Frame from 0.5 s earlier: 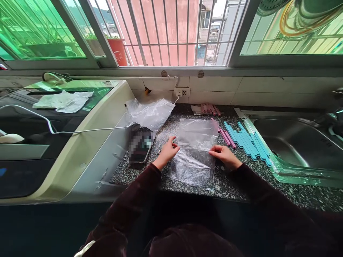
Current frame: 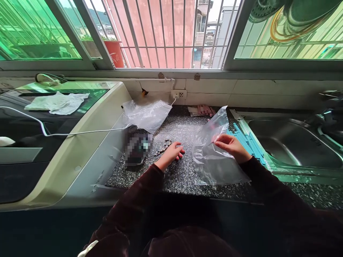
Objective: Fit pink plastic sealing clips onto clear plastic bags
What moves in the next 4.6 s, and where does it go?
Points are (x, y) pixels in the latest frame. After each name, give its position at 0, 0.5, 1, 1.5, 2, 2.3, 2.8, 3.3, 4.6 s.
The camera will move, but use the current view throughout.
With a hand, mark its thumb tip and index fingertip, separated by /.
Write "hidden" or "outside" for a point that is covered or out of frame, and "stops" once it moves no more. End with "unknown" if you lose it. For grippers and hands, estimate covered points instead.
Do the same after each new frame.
clear plastic bag: (215, 151) (210, 151) (193, 152) (193, 144) (194, 166) (193, 170) (189, 167) (187, 160) (197, 146)
left hand: (184, 146)/(183, 145) (190, 142)/(187, 145) (173, 134)/(170, 137) (170, 137)/(168, 139) (177, 185)/(178, 187) (176, 186)/(176, 188) (171, 169)/(169, 173) (166, 155)/(164, 154) (190, 153)/(189, 158)
right hand: (215, 143)/(217, 144) (219, 141)/(221, 142) (215, 136)/(216, 137) (221, 136)/(222, 137) (223, 177)/(222, 177) (222, 181)/(219, 172) (211, 170)/(209, 169) (207, 157)/(210, 162) (206, 146)/(204, 139)

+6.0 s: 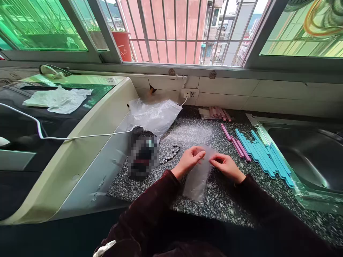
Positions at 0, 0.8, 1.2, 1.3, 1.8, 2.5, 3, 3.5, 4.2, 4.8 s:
clear plastic bag: (199, 173) (200, 168) (199, 166) (199, 165) (198, 163) (198, 166) (198, 170) stops
pink sealing clip: (226, 132) (225, 131) (225, 131) (226, 131) (218, 129) (220, 135) (211, 153) (208, 156) stops
left hand: (207, 153)/(205, 154) (203, 153)/(204, 155) (201, 151)/(202, 153) (201, 150)/(202, 153) (199, 150)/(200, 151) (202, 149)/(200, 153) (204, 154)/(202, 155) (201, 156)/(203, 156) (199, 145)/(202, 156) (200, 145)/(202, 157)
right hand: (209, 161)/(210, 163) (223, 136)/(224, 137) (223, 132)/(230, 132) (222, 132)/(230, 132) (218, 129)/(220, 130) (220, 137)/(221, 138) (212, 155)/(212, 155) (210, 157)/(210, 156) stops

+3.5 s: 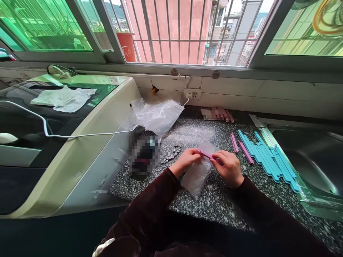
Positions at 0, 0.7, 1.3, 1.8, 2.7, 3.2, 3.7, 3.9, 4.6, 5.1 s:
left hand: (202, 157)/(204, 157) (200, 145)/(203, 157) (201, 146)/(203, 158) (201, 147)/(204, 159) (200, 147)/(201, 157) (200, 147)/(200, 156) (200, 147)/(200, 157) (200, 146)/(198, 156) (196, 143)/(195, 154) (194, 141)/(193, 152)
right hand: (211, 158)/(211, 157) (210, 158)/(211, 158) (212, 159)/(211, 157) (213, 159)/(212, 157) (214, 159)/(213, 158) (214, 160)/(212, 158) (214, 159)/(212, 157) (213, 159)/(213, 156) (218, 157)/(218, 156) (221, 156)/(222, 155)

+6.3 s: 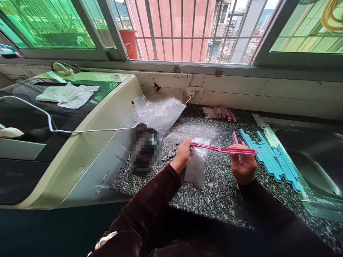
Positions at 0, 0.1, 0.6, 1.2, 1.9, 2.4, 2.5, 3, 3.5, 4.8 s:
pink sealing clip: (221, 149) (221, 149) (220, 148) (219, 147) (219, 151) (221, 153) (221, 153) (222, 153) (236, 146) (221, 152)
left hand: (192, 136)/(190, 146) (192, 136)/(190, 146) (189, 135)/(189, 144) (189, 134)/(188, 145) (190, 136)/(189, 145) (191, 137)/(190, 147) (191, 137)/(191, 147) (195, 137)/(194, 146) (203, 148)/(201, 150) (204, 146)/(204, 149)
right hand: (232, 152)/(231, 149) (232, 152)/(231, 148) (232, 150)/(231, 146) (231, 150)/(231, 146) (218, 154)/(222, 145) (216, 155)/(217, 152) (216, 156)/(217, 152) (218, 154)/(218, 151) (229, 146)/(231, 143) (218, 154)/(218, 151)

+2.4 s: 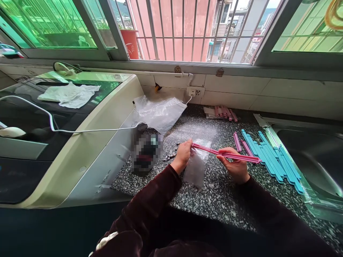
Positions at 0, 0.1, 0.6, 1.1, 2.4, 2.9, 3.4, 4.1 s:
pink sealing clip: (222, 153) (222, 153) (223, 154) (238, 146) (222, 152) (221, 154) (218, 154) (217, 151)
left hand: (192, 137)/(191, 147) (192, 137)/(191, 147) (196, 137)/(195, 146) (204, 148)/(202, 150) (205, 146)/(205, 149) (203, 144)/(201, 149) stops
right hand: (217, 156)/(218, 152) (217, 156)/(218, 152) (219, 155)/(219, 152) (231, 146)/(232, 144) (219, 154)/(219, 151) (218, 155)/(218, 152) (216, 157)/(218, 148) (223, 154)/(223, 153)

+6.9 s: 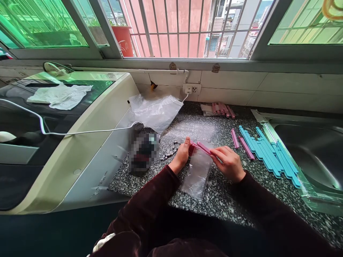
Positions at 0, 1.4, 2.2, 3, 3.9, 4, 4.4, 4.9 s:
clear plastic bag: (197, 172) (195, 176) (194, 179) (195, 179) (204, 164) (205, 164) (211, 160) (204, 179)
pink sealing clip: (204, 150) (208, 157) (206, 156) (205, 156) (214, 144) (216, 144) (219, 142) (207, 152)
right hand: (212, 154)/(208, 151) (213, 152)/(212, 147) (207, 159)/(207, 161) (206, 160)/(207, 161) (217, 148)/(216, 150) (218, 147)/(218, 148) (221, 146)/(220, 147) (209, 155)/(210, 158)

